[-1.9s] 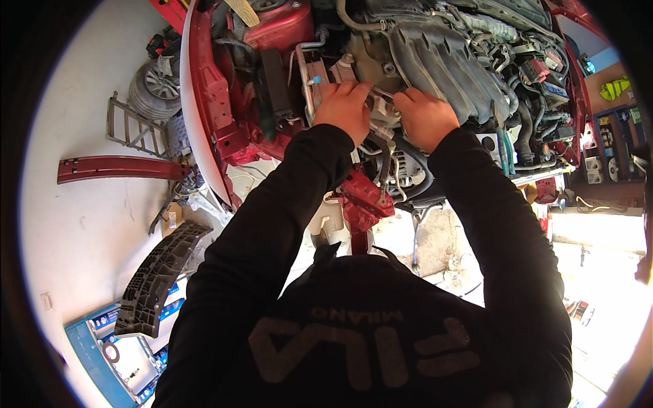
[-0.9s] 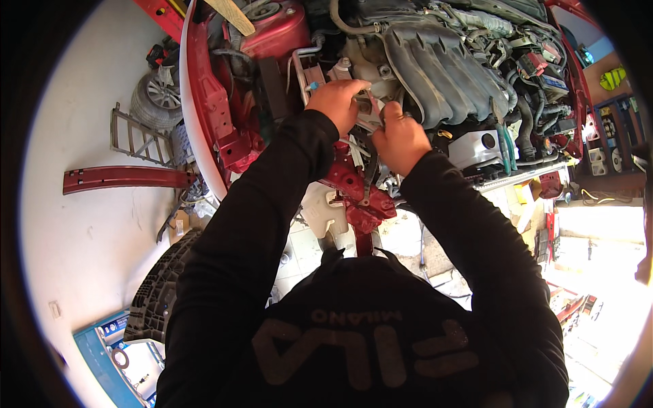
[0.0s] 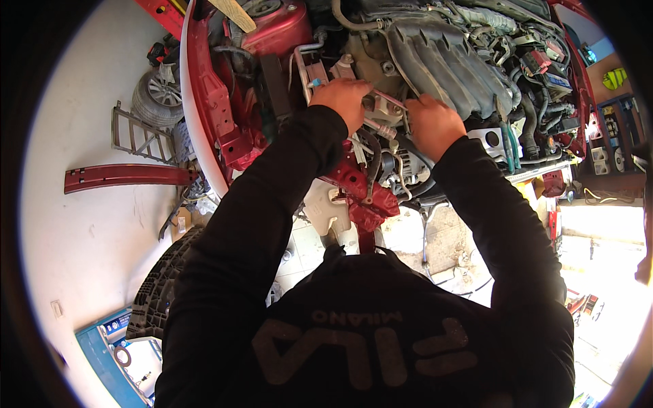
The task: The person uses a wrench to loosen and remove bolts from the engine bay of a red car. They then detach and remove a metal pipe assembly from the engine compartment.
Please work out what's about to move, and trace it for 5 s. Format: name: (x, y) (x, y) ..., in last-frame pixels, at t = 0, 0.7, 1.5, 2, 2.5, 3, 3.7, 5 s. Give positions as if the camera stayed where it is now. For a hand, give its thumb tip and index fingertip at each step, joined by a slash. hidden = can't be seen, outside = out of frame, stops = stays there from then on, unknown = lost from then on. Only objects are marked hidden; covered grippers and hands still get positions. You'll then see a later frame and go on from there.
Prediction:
silver combination wrench: (395, 102) (373, 106) (369, 116) (397, 108) (401, 96) (401, 103) (368, 115) (410, 121)
right hand: (415, 120)/(408, 104) (370, 119)/(369, 124) (368, 136)/(368, 153) (416, 119)/(413, 134) (431, 97)/(423, 110) (426, 107)/(425, 121) (366, 138)/(364, 151) (411, 153)/(409, 166)

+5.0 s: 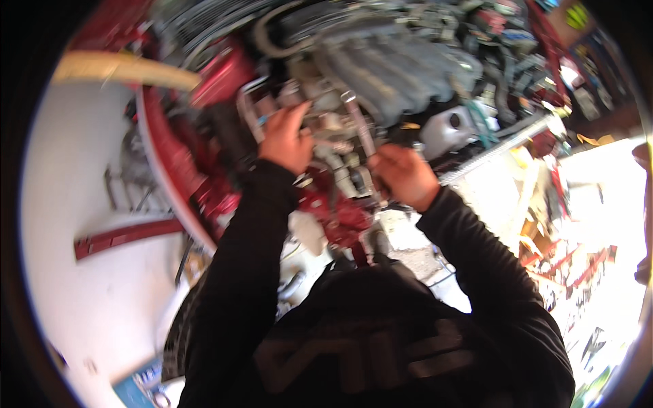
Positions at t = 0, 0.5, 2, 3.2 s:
silver combination wrench: (361, 128) (443, 273) (547, 276) hidden
left hand: (304, 132)/(307, 103) (302, 119)/(307, 100) (563, 272)/(552, 283) (482, 279)/(463, 284)
right hand: (370, 160)/(372, 173) (433, 289)/(429, 296) (536, 290)/(534, 287) (586, 320)/(590, 319)

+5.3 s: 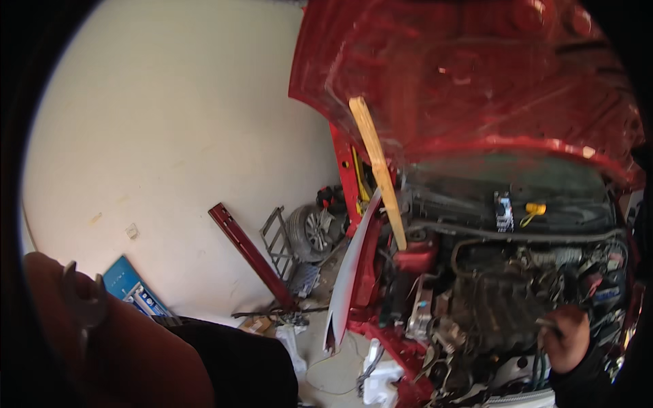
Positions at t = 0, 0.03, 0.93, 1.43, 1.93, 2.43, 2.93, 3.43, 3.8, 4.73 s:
silver combination wrench: (82, 331) (85, 325) (369, 316) (397, 289) (395, 284) (396, 303) (392, 339) (369, 332) (373, 379) (364, 302)
T-handle socket wrench: (547, 323) (546, 323) (485, 301) (492, 313) (503, 310) (499, 303) (467, 288) (480, 318) (452, 334) (451, 354)
green-handled flat screwdriver: hidden hidden (390, 305) (390, 305) (390, 305) (390, 305) (390, 305) (382, 310) (398, 352) (385, 295)
left hand: outside outside (386, 321)/(383, 321) (399, 302)/(386, 295) (395, 300)/(384, 292) (400, 314)/(390, 305) (397, 341)/(389, 326) (370, 334)/(362, 320) (390, 378)/(385, 377) (381, 304)/(372, 312)
right hand: (548, 327)/(549, 318) (547, 330)/(547, 321) (515, 281)/(512, 267) (523, 297)/(522, 288) (533, 296)/(531, 289) (528, 292)/(528, 284) (504, 272)/(501, 265) (517, 320)/(517, 313) (484, 367)/(482, 359) (476, 397)/(476, 380)

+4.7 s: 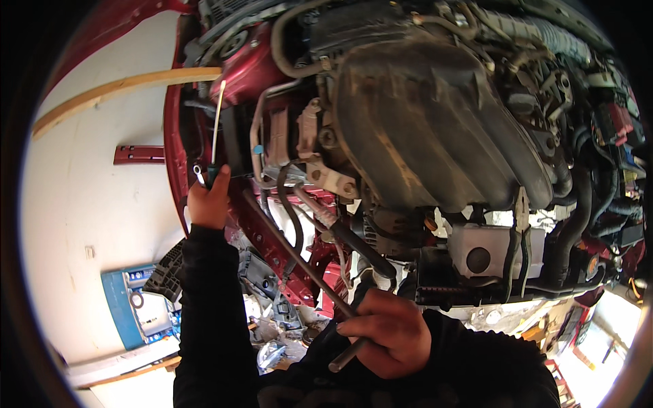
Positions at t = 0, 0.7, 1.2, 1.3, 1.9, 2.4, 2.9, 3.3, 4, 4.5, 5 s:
silver combination wrench: (201, 182) (209, 159) (201, 157) (202, 158) (209, 175) (242, 177) (252, 169) (237, 177) (196, 132) (209, 110) (219, 111)
T-handle socket wrench: (298, 260) (317, 261) (328, 267) (327, 267) (330, 240) (235, 188) (206, 205) (223, 198) (230, 140) (218, 107) (233, 85)
green-handled flat screwdriver: (213, 161) (226, 149) (219, 145) (221, 145) (216, 157) (223, 183) (236, 178) (219, 190) (179, 141) (193, 112) (206, 115)
left hand: (225, 169)/(224, 183) (241, 164)/(230, 155) (234, 166)/(228, 160) (235, 165)/(229, 157) (239, 162)/(234, 169) (267, 170)/(269, 182) (279, 169)/(278, 177) (262, 173)/(267, 176) (210, 109)/(240, 98) (224, 84)/(256, 76) (232, 78)/(258, 77)
right hand: (360, 343)/(345, 327) (369, 344)/(362, 330) (379, 349)/(371, 333) (379, 350)/(372, 334) (424, 317)/(412, 309) (237, 160)/(253, 140) (178, 175)/(173, 150) (190, 144)/(186, 111) (185, 83)/(183, 59) (169, 79)/(148, 90) (170, 41)/(188, 28)

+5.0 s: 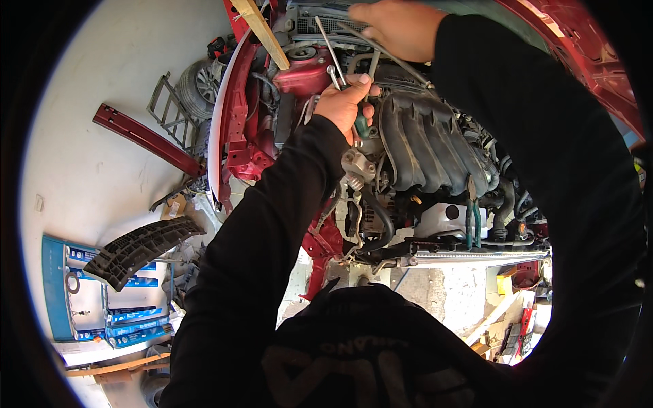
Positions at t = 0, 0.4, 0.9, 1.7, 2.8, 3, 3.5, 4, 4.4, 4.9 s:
silver combination wrench: (337, 86) (346, 88) (342, 83) (299, 230) (283, 245) (286, 245) (317, 230) (321, 221) (318, 224) (312, 231)
T-handle socket wrench: (370, 78) (378, 84) (367, 103) (367, 103) (365, 99) (368, 98) (376, 105) (386, 98) (371, 108) (361, 109)
green-handled flat screwdriver: (344, 82) (353, 85) (349, 82) (307, 220) (287, 239) (291, 238) (322, 225) (325, 219) (324, 220) (318, 226)
left hand: (367, 74)/(370, 81) (374, 82)/(376, 89) (372, 83)/(376, 93) (314, 229)/(311, 221) (308, 239)/(306, 234) (310, 240)/(307, 234) (326, 233)/(317, 224) (329, 228)/(320, 223) (328, 229)/(320, 223) (323, 232)/(317, 229)
right hand: (376, 41)/(372, 39) (375, 64)/(406, 66) (393, 65)/(394, 46) (422, 58)/(384, 39) (390, 67)/(389, 45) (365, 48)/(404, 54) (427, 37)/(388, 36) (406, 47)/(425, 36) (391, 42)/(383, 32) (406, 68)/(379, 44)

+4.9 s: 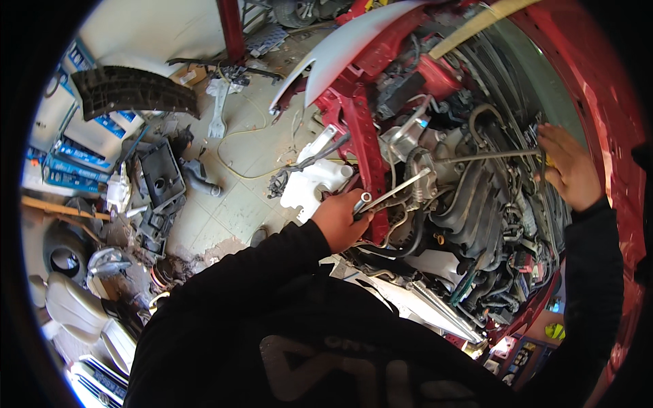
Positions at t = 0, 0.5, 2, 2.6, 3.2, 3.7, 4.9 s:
silver combination wrench: (359, 206) (350, 207) (455, 123) (466, 138) (475, 153) (470, 156) (485, 148)
T-handle socket wrench: (490, 156) (487, 157) (498, 148) hidden hidden hidden (524, 151)
green-handled flat screwdriver: (369, 206) (360, 206) (462, 128) (479, 143) (500, 139) (482, 146) (503, 145)
left hand: (371, 215)/(364, 208) (366, 217)/(362, 206) (477, 150)/(473, 144) (514, 131)/(515, 132) (515, 136)/(505, 147) (511, 136)/(502, 143) (517, 148)/(500, 160)
right hand: (543, 169)/(544, 139) (530, 132)/(538, 143) (535, 120)/(534, 133) (531, 163)/(536, 155) (535, 108)/(533, 124) (528, 164)/(528, 160) (537, 172)/(539, 141)

